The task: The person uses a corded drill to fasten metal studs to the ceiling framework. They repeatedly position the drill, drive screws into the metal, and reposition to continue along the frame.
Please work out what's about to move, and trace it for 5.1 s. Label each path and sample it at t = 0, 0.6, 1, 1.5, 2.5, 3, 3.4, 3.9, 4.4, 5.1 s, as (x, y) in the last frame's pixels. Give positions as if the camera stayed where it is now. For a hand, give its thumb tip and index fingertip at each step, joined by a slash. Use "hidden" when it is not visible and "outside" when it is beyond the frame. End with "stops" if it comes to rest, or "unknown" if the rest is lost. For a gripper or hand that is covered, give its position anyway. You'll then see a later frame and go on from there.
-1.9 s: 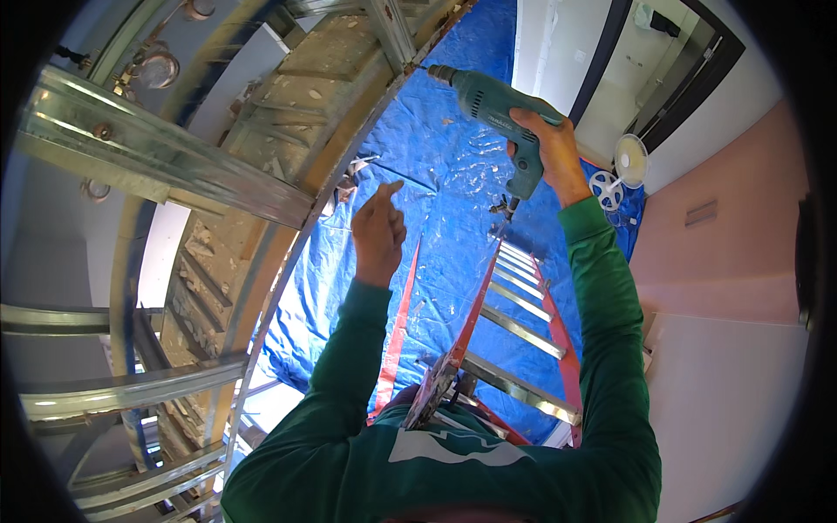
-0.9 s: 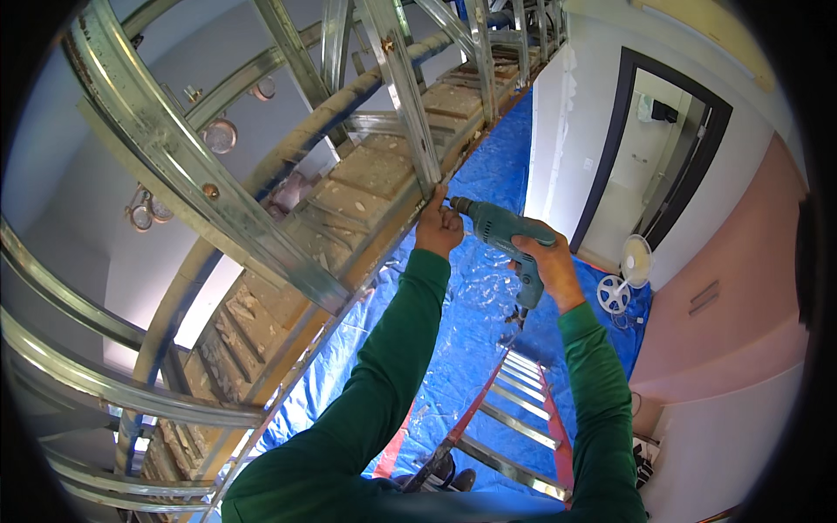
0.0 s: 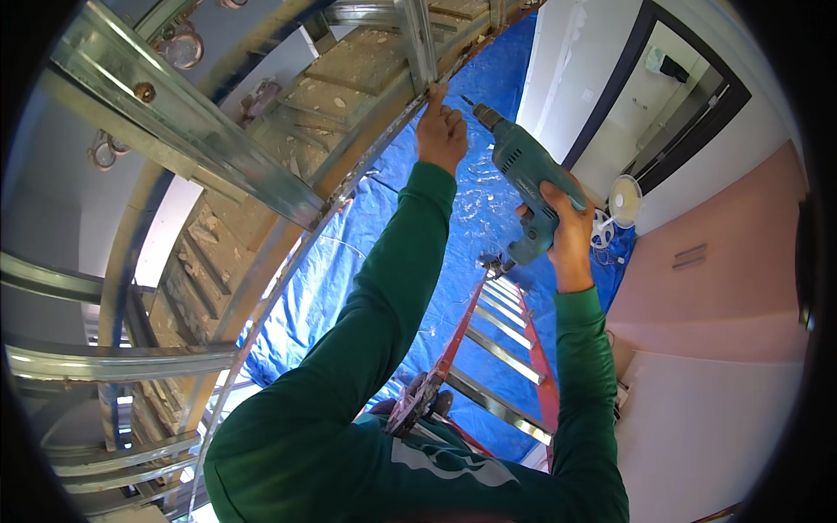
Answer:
teal corded drill: (531, 170) (541, 194) (532, 182) (431, 215) (497, 254) (489, 253) (486, 250) (481, 255) (466, 255) (470, 262)
left hand: (433, 88)/(446, 83) (465, 129)/(470, 133) (401, 250)/(398, 278) (218, 348)/(249, 354) outside (135, 498)/(139, 486) (128, 482)/(137, 473) (114, 452)/(111, 447) (115, 450)/(116, 444) (128, 453)/(123, 445)
right hand: (544, 184)/(542, 166) (559, 208)/(555, 191) (558, 236)/(566, 169) (437, 301)/(494, 194) (494, 278)/(516, 260) (484, 271)/(505, 254) (483, 268)/(503, 252) (481, 272)/(497, 253) (466, 271)/(486, 249) (467, 273)/(479, 251)

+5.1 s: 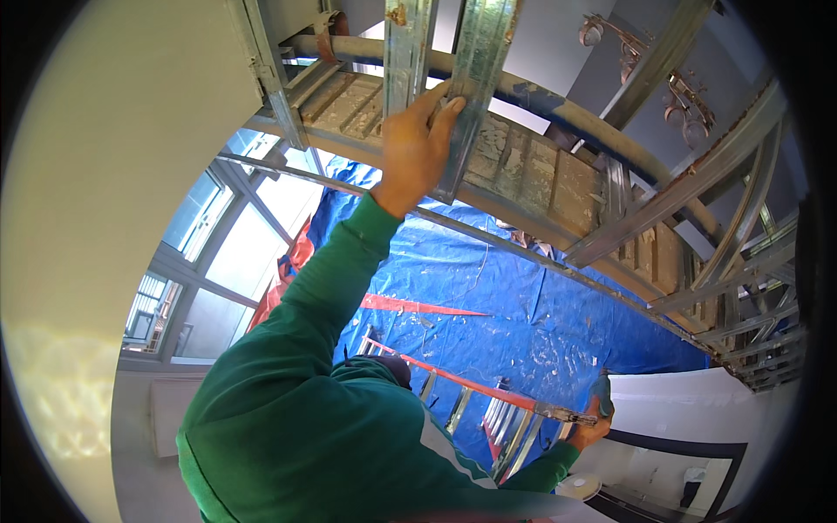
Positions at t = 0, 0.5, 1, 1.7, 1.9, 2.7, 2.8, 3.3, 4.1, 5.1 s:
teal corded drill: (600, 396) (593, 396) (589, 400) (578, 404) (578, 402) (572, 408) (571, 407) (571, 406) (576, 404) (576, 396)
left hand: (456, 106)/(445, 91) (400, 187)/(371, 154) (389, 173)/(364, 144) (368, 172)/(361, 151) (368, 172)/(359, 151) (358, 170)/(351, 153) (357, 171)/(351, 155) (355, 170)/(345, 152) (354, 170)/(349, 146) (385, 170)/(375, 152)
right hand: (596, 397)/(607, 398) (590, 400)/(598, 401) (587, 404)/(595, 403) (576, 412)/(586, 410) (577, 409)/(585, 407) (567, 415)/(579, 413) (567, 415)/(579, 413) (567, 413)/(580, 411) (571, 411)/(586, 407) (576, 399)/(583, 400)

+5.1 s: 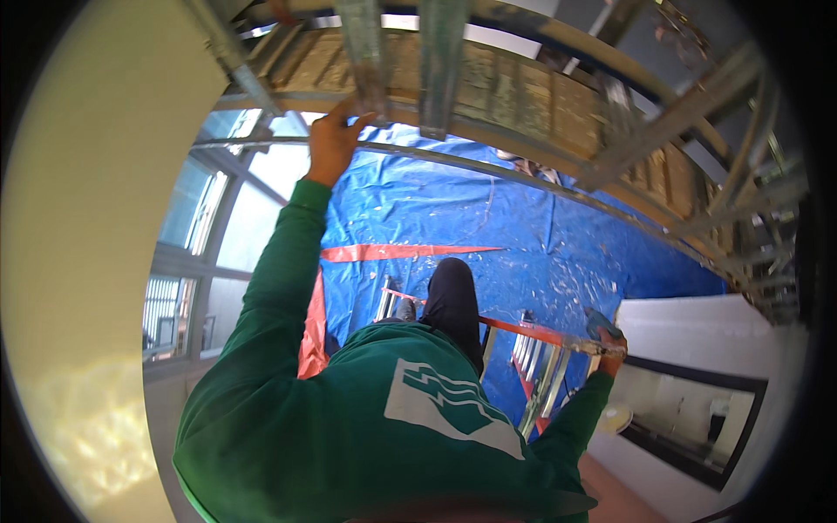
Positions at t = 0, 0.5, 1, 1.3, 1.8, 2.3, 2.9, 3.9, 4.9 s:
left hand: (370, 117)/(355, 101) (357, 114)/(341, 96) (352, 111)/(335, 91) (350, 107)/(332, 87) (348, 105)/(335, 85) (347, 105)/(332, 86) (347, 103)/(330, 87) (347, 109)/(332, 91) (380, 120)/(355, 96)

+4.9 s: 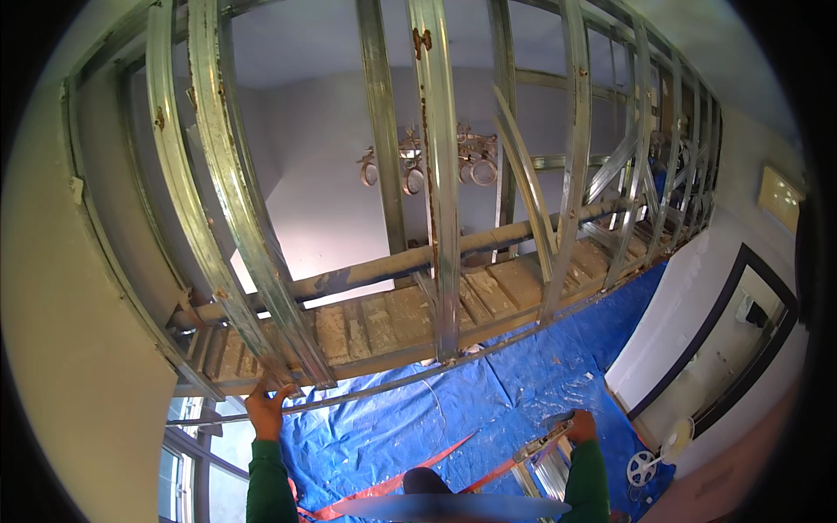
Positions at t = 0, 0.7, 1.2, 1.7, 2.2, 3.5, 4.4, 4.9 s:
left hand: (291, 387)/(268, 375) (288, 385)/(268, 371) (291, 385)/(276, 385) (294, 385)/(271, 372) (291, 384)/(271, 374) (288, 383)/(266, 373) (335, 485)/(344, 487) (363, 503)/(369, 499)

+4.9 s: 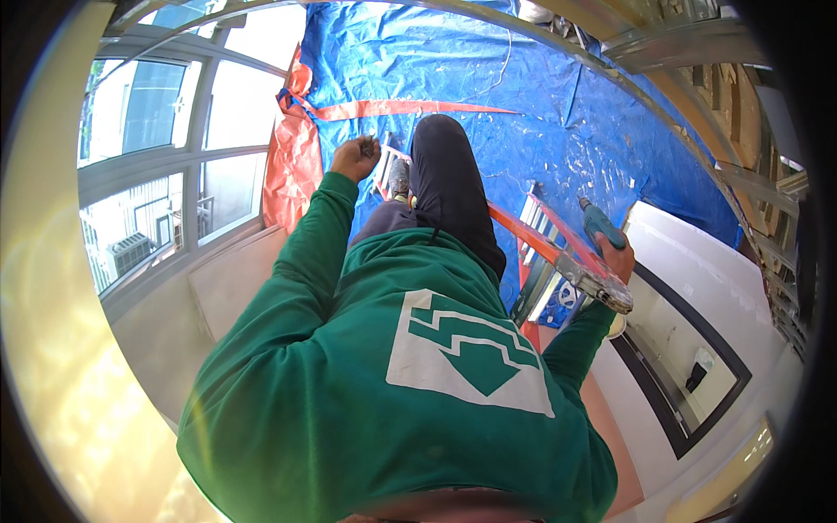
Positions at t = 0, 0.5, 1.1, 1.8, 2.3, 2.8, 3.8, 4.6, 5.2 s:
teal corded drill: (600, 225) (601, 227) (599, 227) (598, 227) (599, 226) (599, 225) (646, 184) (251, 156) (198, 125)
left hand: (359, 137)/(368, 135) (380, 116)/(389, 113) (418, 89)/(415, 89) (411, 109)/(403, 107) (370, 151)/(362, 156) (352, 222)/(350, 225) (483, 174)/(490, 163) (152, 165)/(250, 90) (199, 181)/(209, 124)
right hand: (600, 233)/(609, 230) (599, 235)/(610, 230) (598, 235)/(609, 231) (596, 236)/(608, 231) (599, 235)/(606, 232) (599, 235)/(605, 230) (647, 223)/(669, 181) (354, 209)/(313, 146) (313, 190)/(254, 126)

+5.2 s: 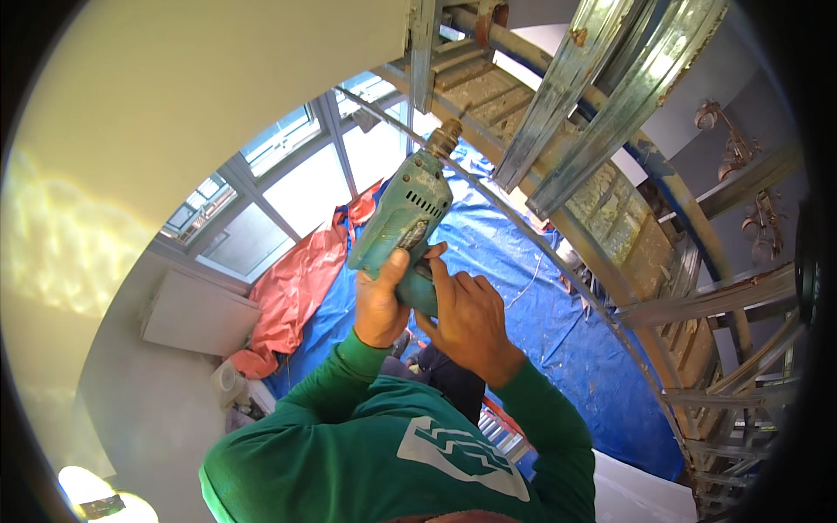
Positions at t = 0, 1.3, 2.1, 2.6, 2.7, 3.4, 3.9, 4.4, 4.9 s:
teal corded drill: (408, 220) (337, 70) (338, 70) (352, 75) (347, 73) (339, 73) (350, 63) (279, 196) (288, 119)
left hand: (400, 256)/(409, 225) (324, 78)/(326, 84) (329, 79)/(332, 83) (347, 90)/(343, 89) (340, 84)/(339, 88) (330, 86)/(328, 89) (337, 80)/(337, 83) (267, 188)/(279, 179) (255, 142)/(262, 129)
right hand: (428, 317)/(441, 256) (638, 169)/(657, 151) (642, 170)/(658, 151) (641, 172)/(658, 153) (641, 172)/(657, 152) (640, 173)/(656, 151) (583, 262)/(587, 253) (642, 222)/(642, 226) (613, 286)/(623, 278)

